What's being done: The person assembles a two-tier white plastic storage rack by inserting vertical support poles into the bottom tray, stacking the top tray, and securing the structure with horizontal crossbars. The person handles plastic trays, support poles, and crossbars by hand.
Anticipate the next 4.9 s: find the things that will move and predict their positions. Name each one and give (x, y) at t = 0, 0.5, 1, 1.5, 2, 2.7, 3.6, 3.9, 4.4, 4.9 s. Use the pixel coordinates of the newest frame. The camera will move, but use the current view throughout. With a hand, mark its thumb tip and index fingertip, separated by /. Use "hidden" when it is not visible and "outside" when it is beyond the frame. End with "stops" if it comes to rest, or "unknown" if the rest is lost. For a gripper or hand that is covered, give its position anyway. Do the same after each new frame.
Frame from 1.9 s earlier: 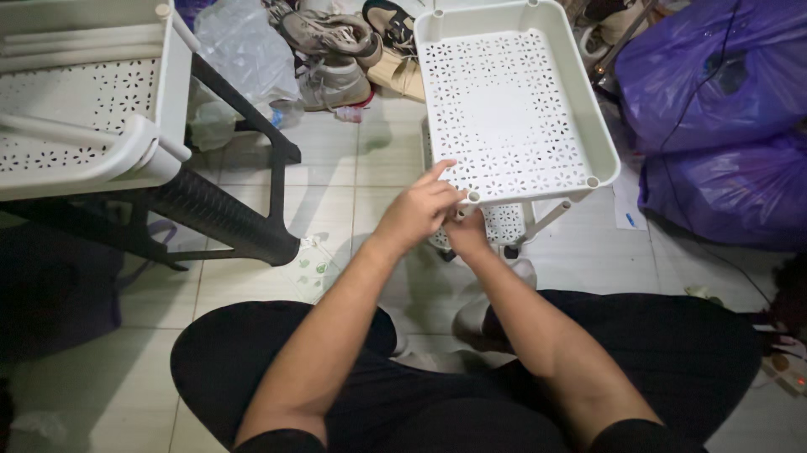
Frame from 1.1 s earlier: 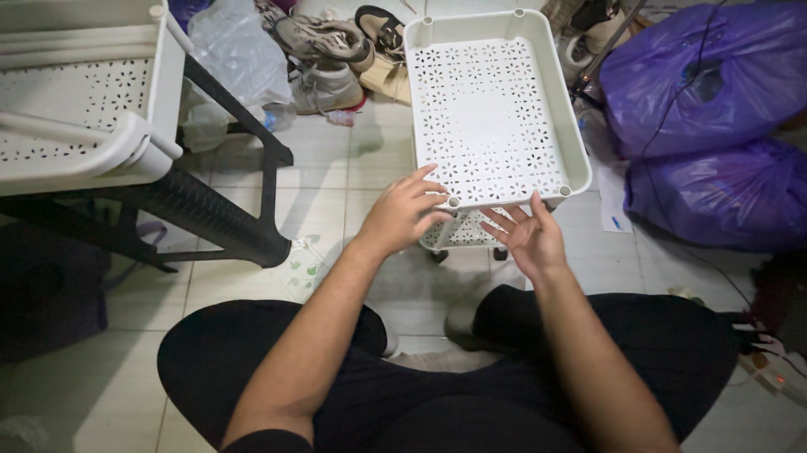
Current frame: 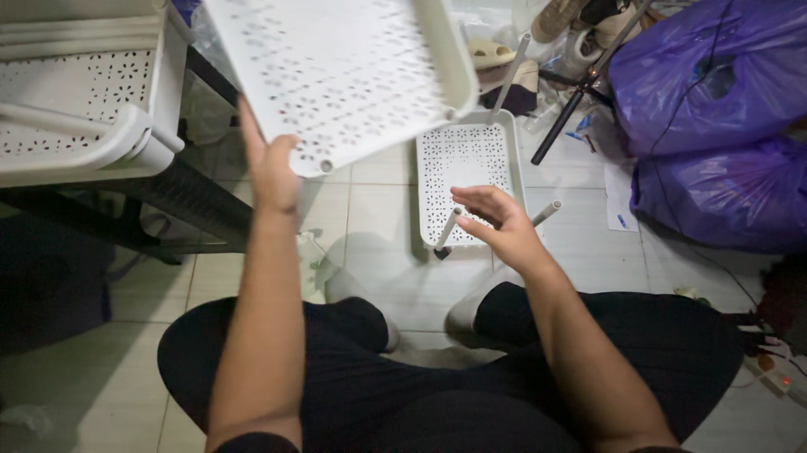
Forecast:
white perforated plastic tray: (343, 63) (353, 131) (360, 177) (362, 191) (352, 186) stops
white perforated tray with wheels: (469, 174) (469, 174) (469, 174) (467, 168) (470, 163) (489, 165) (474, 199) (470, 203) (447, 205) (443, 199)
white plastic pole: hidden (439, 71) (439, 71) (439, 71) (439, 71) (439, 71) (439, 71) (439, 71) (439, 71) (378, 139)
left hand: (294, 142)/(247, 89) (310, 177)/(303, 136) (317, 207)/(314, 175) (312, 226)/(313, 208) (403, 213)/(402, 194) (416, 250)/(428, 238) (409, 243)/(404, 229) (398, 246)/(403, 239) (396, 226)/(393, 211) (395, 221)/(397, 212)
right hand: (459, 222)/(458, 194) (493, 214)/(492, 205) (462, 254)/(469, 225) (465, 257)/(468, 240) (468, 247)/(469, 239) (515, 237)/(520, 237) (546, 228)/(556, 222) (583, 186)/(591, 184) (431, 148)/(436, 122) (380, 126)/(395, 121)

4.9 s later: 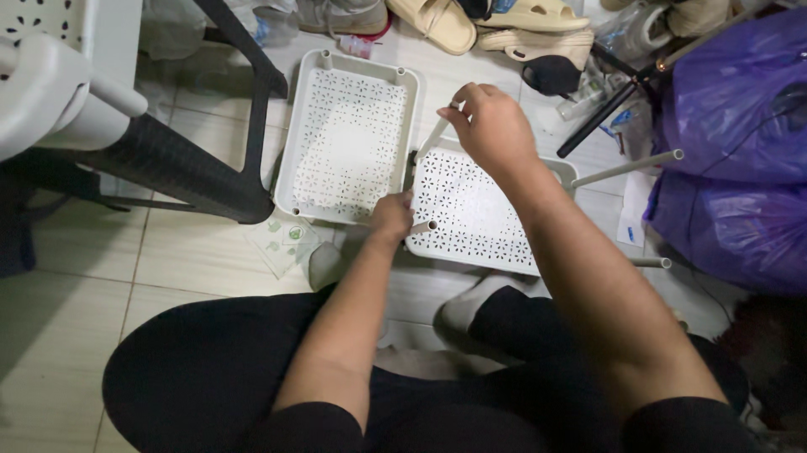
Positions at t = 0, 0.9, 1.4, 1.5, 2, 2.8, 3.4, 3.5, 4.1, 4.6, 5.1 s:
white plastic pole: (436, 132) (413, 115) (481, 167) (479, 206) (472, 251) hidden hidden hidden hidden hidden hidden
white plastic pole: (421, 228) (421, 228) (421, 228) (421, 228) (421, 228) (431, 228) (425, 224) hidden hidden hidden (431, 206)
left hand: (408, 210)/(411, 198) (412, 209)/(413, 200) (411, 212)/(411, 196) (412, 214)/(410, 198) (408, 225)/(403, 220) (412, 223)/(407, 216) stops
right hand: (438, 110)/(458, 104) (454, 91)/(442, 92) (535, 156)/(533, 150) (538, 199)/(536, 193) (515, 242)/(519, 236) (424, 237)/(441, 230) (423, 226)/(433, 220) (414, 222)/(436, 226) (433, 230)/(445, 231) (436, 232)/(452, 230) (442, 200)/(436, 189)

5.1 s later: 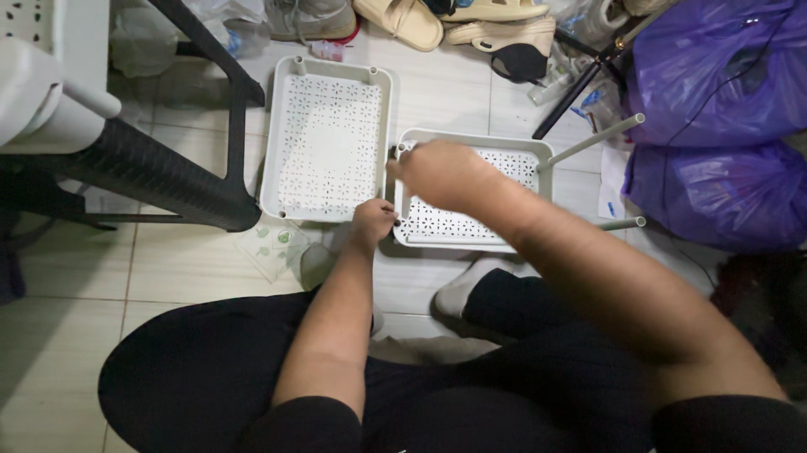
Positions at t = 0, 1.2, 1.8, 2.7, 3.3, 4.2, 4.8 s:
white plastic pole: (402, 191) (456, 228) (486, 222) stops
white plastic pole: (615, 225) (615, 225) (612, 233) (615, 231) (616, 196) (470, 216) (479, 221)
left hand: (394, 215)/(392, 211) (414, 226)/(415, 219) (464, 257)/(467, 249) (452, 249)/(460, 246) (458, 255)/(462, 249) stops
right hand: (410, 183)/(404, 173) (507, 238)/(501, 214) (620, 211)/(633, 208) (617, 231)/(622, 230) (634, 192)/(622, 197) (502, 224)/(495, 219) (613, 125)/(640, 125)

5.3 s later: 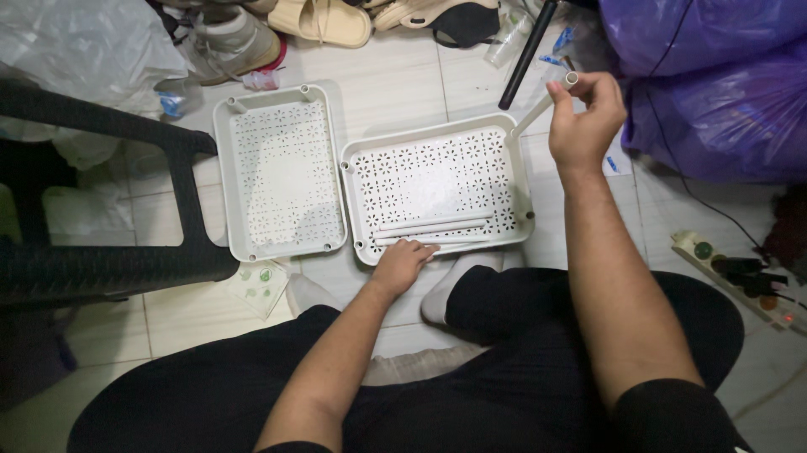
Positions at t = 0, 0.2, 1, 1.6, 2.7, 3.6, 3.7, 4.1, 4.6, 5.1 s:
white perforated tray with wheels: (436, 189) (436, 191) (437, 198) (438, 198) (436, 200) (438, 193) (440, 194) (436, 197) (424, 187) (421, 196)
white plastic pole: (542, 108) (537, 110) (549, 113) (556, 120) (555, 70) (425, 221) (426, 222) (420, 226) stops
left hand: (430, 260)/(438, 249) (430, 260)/(437, 251) (419, 266)/(431, 259) (417, 266)/(431, 258) (414, 265)/(429, 258) (416, 256)/(410, 253) (407, 243)/(403, 243) (359, 235)/(347, 221) (351, 227)/(342, 213) (360, 243)/(346, 228)
right hand: (552, 82)/(570, 84) (549, 85)/(563, 86) (524, 106)/(527, 126) (527, 115)/(526, 131) (515, 98)/(518, 107) (451, 225)/(447, 210) (451, 229)/(446, 216) (516, 181)/(529, 160) (498, 216)/(513, 182) (482, 226)/(498, 189)

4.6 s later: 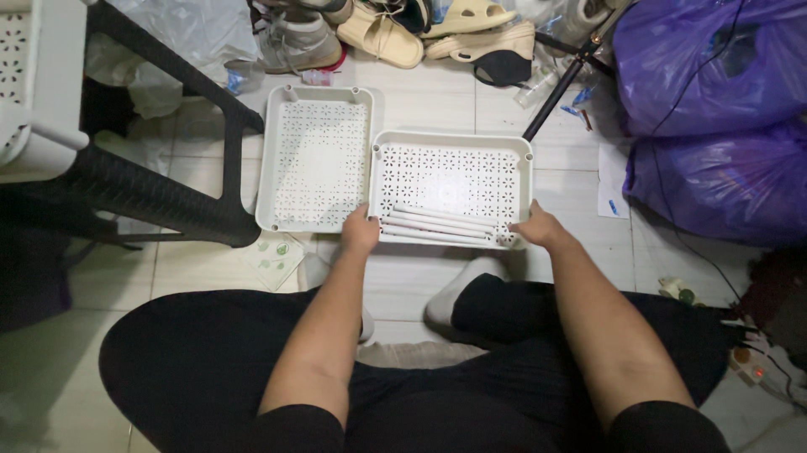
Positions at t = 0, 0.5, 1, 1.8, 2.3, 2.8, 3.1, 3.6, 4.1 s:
white plastic pole: (446, 214) (446, 214) (446, 214) (436, 208) (442, 192) (457, 137) (447, 141) (417, 113) (444, 107)
left hand: (374, 216)/(367, 202) (380, 231)/(369, 216) (381, 230)/(368, 219) (394, 211)/(398, 197) (416, 187)/(403, 161) (451, 162)/(448, 152) (455, 132)/(455, 118) (389, 101)/(373, 80) (384, 112)/(374, 103)
right hand: (510, 229)/(528, 201) (495, 235)/(513, 205) (492, 251)/(492, 234) (481, 224)/(478, 219) (476, 207)/(473, 198) (470, 142)/(465, 135) (455, 137)/(465, 97) (452, 166)/(438, 162) (500, 117)/(497, 114)

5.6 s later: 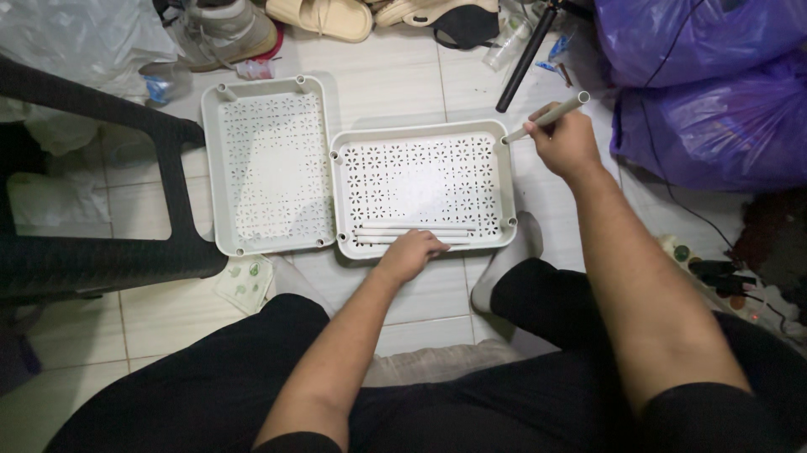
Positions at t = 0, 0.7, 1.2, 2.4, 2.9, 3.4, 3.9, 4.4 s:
white plastic pole: (419, 225) (419, 225) (424, 226) (432, 171) (423, 157) (370, 174) (279, 149) (284, 148)
left hand: (433, 253)/(446, 249) (435, 254)/(447, 249) (424, 237)/(429, 229) (402, 194)/(399, 184) (377, 183)/(368, 175) (385, 171)/(381, 165) (301, 147)/(294, 141) (304, 147)/(300, 141)
right hand: (528, 125)/(534, 120) (520, 125)/(527, 122) (521, 127)/(527, 124) (469, 154)/(466, 138) (476, 137)/(478, 124) (431, 201)/(433, 190) (439, 243)/(437, 226) (437, 243)/(436, 228)

